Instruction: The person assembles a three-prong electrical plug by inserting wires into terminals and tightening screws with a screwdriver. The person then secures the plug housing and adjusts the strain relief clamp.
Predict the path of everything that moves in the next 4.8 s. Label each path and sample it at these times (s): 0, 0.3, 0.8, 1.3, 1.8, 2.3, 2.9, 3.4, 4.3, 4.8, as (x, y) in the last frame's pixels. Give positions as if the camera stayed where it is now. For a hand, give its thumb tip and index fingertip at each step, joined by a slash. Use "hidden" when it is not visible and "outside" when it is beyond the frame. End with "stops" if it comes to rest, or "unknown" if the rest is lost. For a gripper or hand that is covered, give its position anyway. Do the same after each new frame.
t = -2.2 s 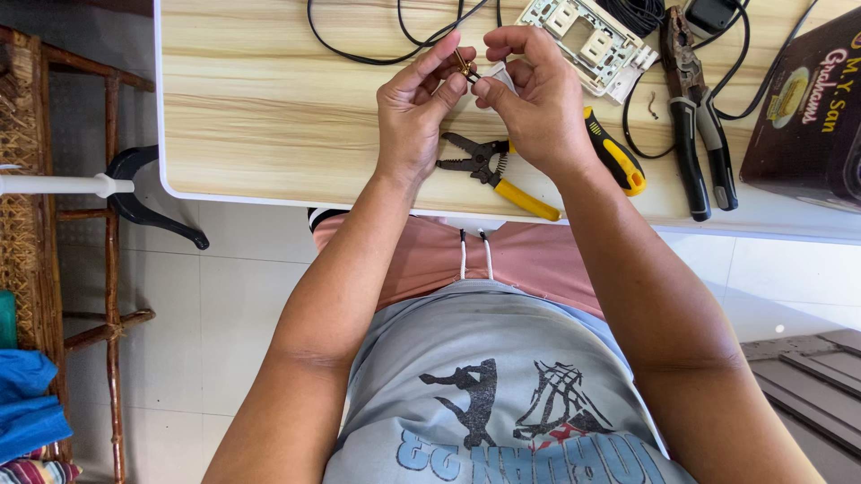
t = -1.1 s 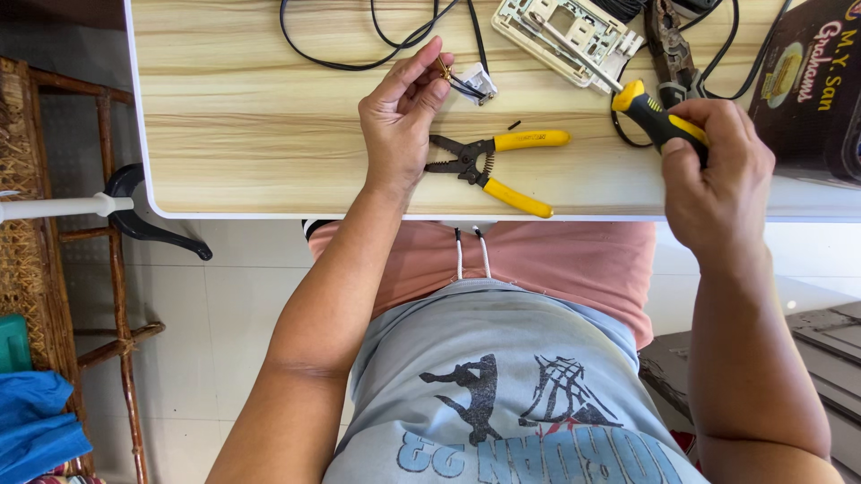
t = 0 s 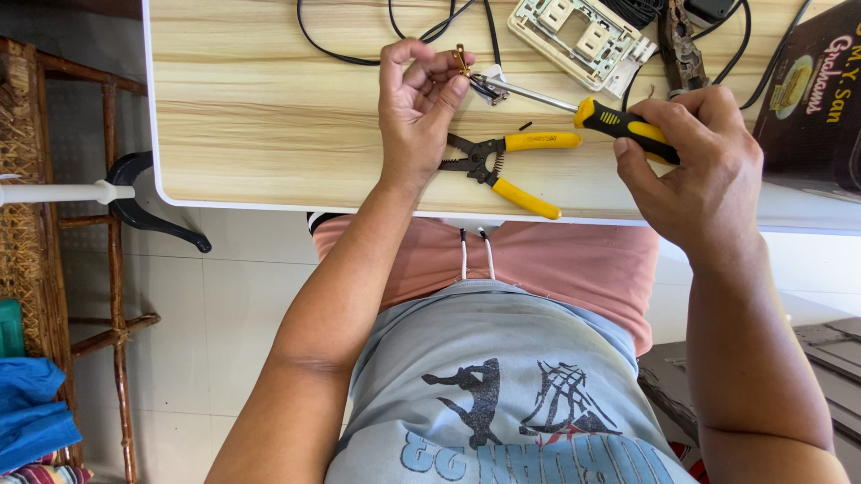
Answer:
yellow and black screwdriver: (592, 114) (592, 110) (594, 109) (595, 108) (600, 89) (601, 84) (604, 77) (605, 80) (597, 78) (591, 89)
black power cord: (491, 30) (491, 28) (491, 28) (491, 29) (491, 30) (489, 27) (487, 26) (488, 21) (470, 22) (468, 16)
left hand: (463, 80)/(440, 60) (463, 80)/(457, 73) (464, 81)/(461, 77) (464, 84)/(459, 79) (465, 85)/(461, 78) (464, 86)/(460, 80) (465, 89)/(461, 82) (469, 93)/(463, 85) (457, 93)/(453, 86) (449, 85)/(441, 53)
right hand: (626, 139)/(642, 113) (631, 138)/(642, 111) (629, 131)/(645, 106) (631, 131)/(646, 101) (643, 109)/(691, 44) (715, 86)/(716, 42) (727, 49)/(712, 66) (747, 34)/(701, 38) (697, 54)/(702, 51) (656, 102)/(686, 68)

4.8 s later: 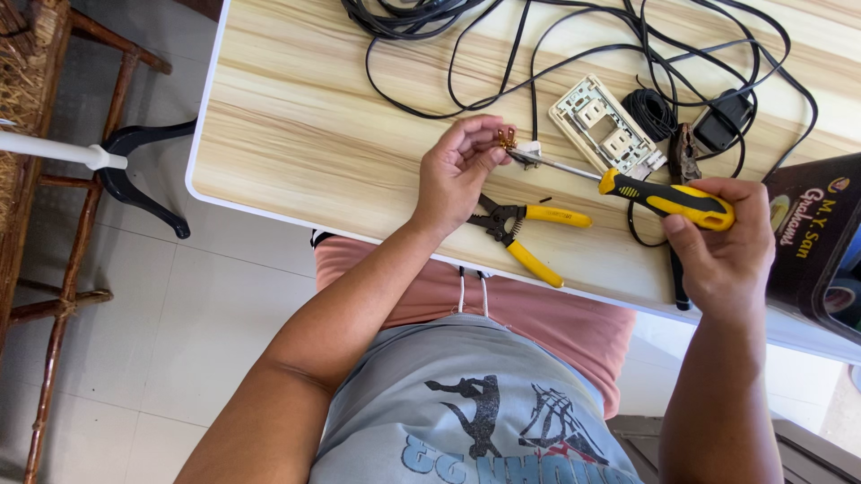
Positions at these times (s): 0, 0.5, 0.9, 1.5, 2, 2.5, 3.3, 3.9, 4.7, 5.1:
yellow and black screwdriver: (619, 184) (614, 215) (610, 235) (622, 207) (614, 231) (595, 207) (587, 188) (587, 181) (593, 192) (582, 199)
white plug with brass prongs: (526, 152) (527, 159) (525, 176) (531, 160) (517, 150) (507, 144) stops
black power cord: (534, 101) (542, 112) (539, 128) (548, 109) (532, 104) (527, 99) (521, 93) (532, 96) stops
left hand: (502, 150)/(503, 123) (506, 160)/(507, 152) (507, 176)/(504, 170) (511, 154)/(508, 146) (496, 146)/(490, 138) (483, 136)/(482, 130) (482, 134)/(482, 125) (489, 134)/(488, 130) (485, 134)/(495, 130) (481, 135)/(489, 128)
right hand: (673, 210)/(700, 189) (648, 256)/(685, 231) (644, 275)/(661, 240) (659, 249)/(659, 219) (656, 259)/(659, 236) (635, 235)/(641, 216) (630, 220)/(635, 201) (630, 207)/(626, 184) (630, 225)/(642, 201) (617, 229)/(630, 205)

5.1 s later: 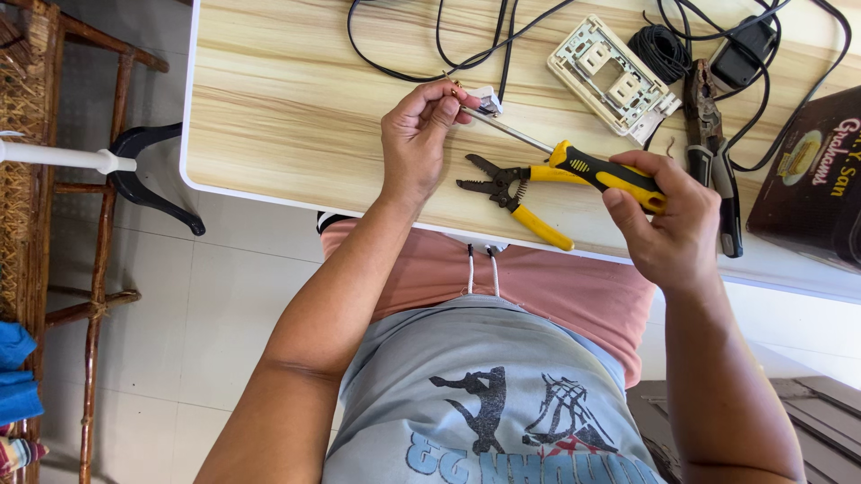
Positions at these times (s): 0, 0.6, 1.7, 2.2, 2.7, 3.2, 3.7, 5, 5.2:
yellow and black screwdriver: (568, 157) (561, 174) (553, 177) (552, 178) (554, 190) (644, 180) (613, 180) stops
white plug with brass prongs: (484, 101) (485, 104) (485, 107) (487, 107) (490, 106) (476, 87) (461, 110) stops
black power cord: (509, 54) (511, 51) (512, 54) (513, 54) (513, 51) (507, 42) (504, 64) (522, 44) (525, 46)
left hand: (456, 98)/(464, 90) (462, 102)/(471, 94) (458, 104)/(467, 87) (459, 104)/(468, 87) (466, 105)/(476, 101) (434, 87)/(440, 86) (418, 140)/(414, 132) (462, 140)/(452, 107) (461, 137)/(450, 103)
right hand: (609, 187)/(622, 160) (577, 207)/(599, 179) (608, 182)/(581, 198) (607, 185)/(578, 202) (596, 202)/(566, 216) (652, 214)/(674, 192) (551, 168)/(550, 152) (499, 110)/(486, 103) (491, 114)/(486, 106)

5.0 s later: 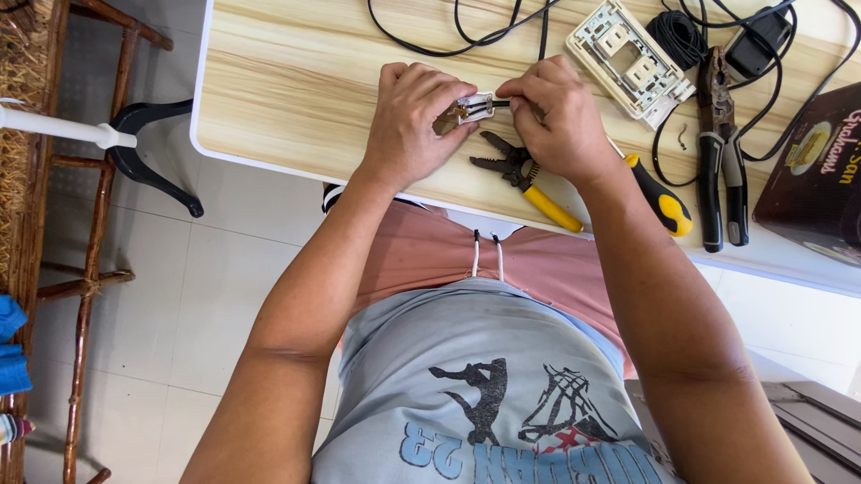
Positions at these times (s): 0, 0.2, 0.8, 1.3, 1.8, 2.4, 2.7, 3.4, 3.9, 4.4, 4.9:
left hand: (477, 130)/(470, 95) (476, 126)/(469, 91) (469, 109)/(463, 104) (483, 143)/(478, 104) (479, 136)/(474, 99) (480, 129)/(471, 100) (482, 132)/(472, 106) (472, 117)/(465, 114) (468, 114)/(463, 113) (458, 116)/(461, 107) (460, 119)/(456, 117)
right hand: (517, 100)/(505, 93) (509, 104)/(504, 95) (511, 107)/(507, 96) (492, 125)/(490, 106) (498, 111)/(498, 104) (523, 111)/(515, 104) (504, 121)/(504, 112) (499, 125)/(495, 111) (498, 123)/(500, 108) (507, 117)/(501, 102) (501, 121)/(497, 104)

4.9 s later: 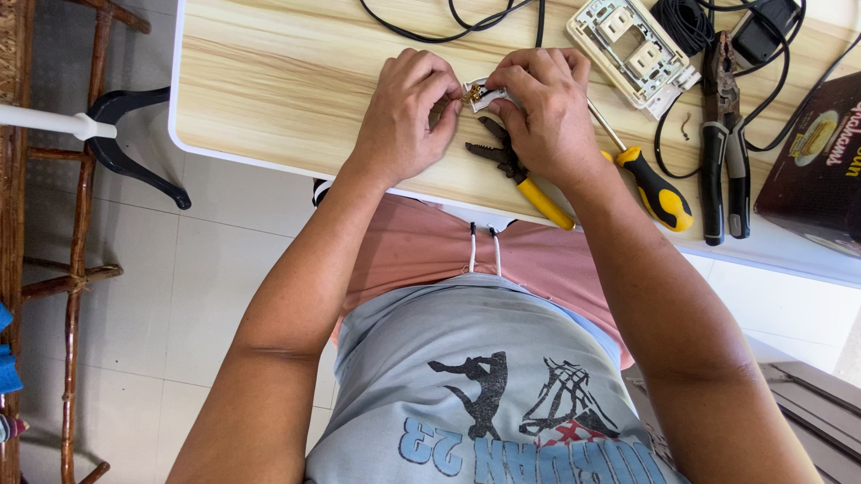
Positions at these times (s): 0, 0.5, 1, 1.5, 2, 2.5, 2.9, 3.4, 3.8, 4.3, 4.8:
left hand: (454, 103)/(449, 102) (456, 105)/(449, 107) (456, 106)/(449, 107) (458, 110)/(453, 106) (469, 119)/(461, 95) (460, 88)/(452, 89) (458, 83)/(451, 80) (455, 80)/(445, 85) stops
right hand: (496, 105)/(492, 87) (493, 104)/(493, 87) (495, 103)/(490, 92) (497, 103)/(486, 103) (497, 104)/(487, 104) (498, 102)/(494, 80) (494, 93)/(490, 80) (487, 89)/(482, 84) (488, 90)/(483, 78) stops

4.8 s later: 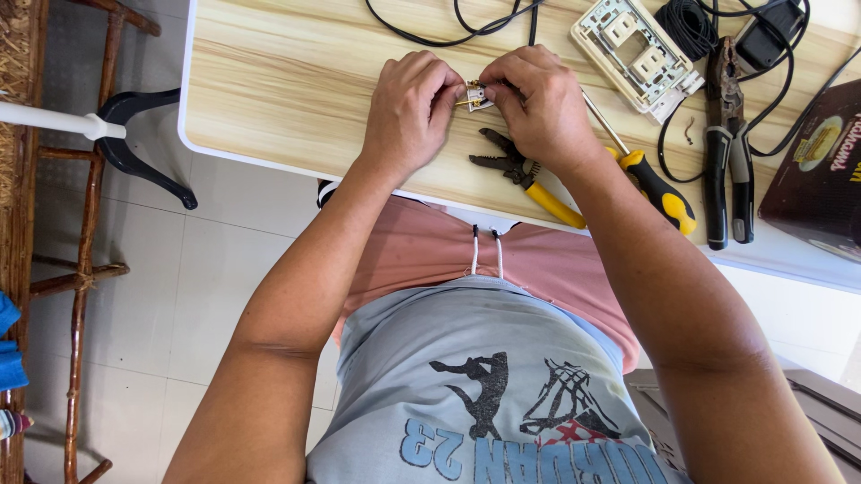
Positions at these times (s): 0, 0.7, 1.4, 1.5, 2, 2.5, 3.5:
left hand: (463, 86)/(450, 92) (459, 88)/(453, 92) (466, 87)/(460, 78) (467, 87)/(461, 82) (470, 92)/(472, 73) (479, 103)/(489, 88) (478, 110)/(480, 90)
right hand: (492, 89)/(489, 79) (499, 94)/(475, 88) (493, 80)/(487, 65) (483, 84)/(476, 70) (536, 51)/(529, 37) (511, 85)/(506, 80) (657, 225)/(688, 198)

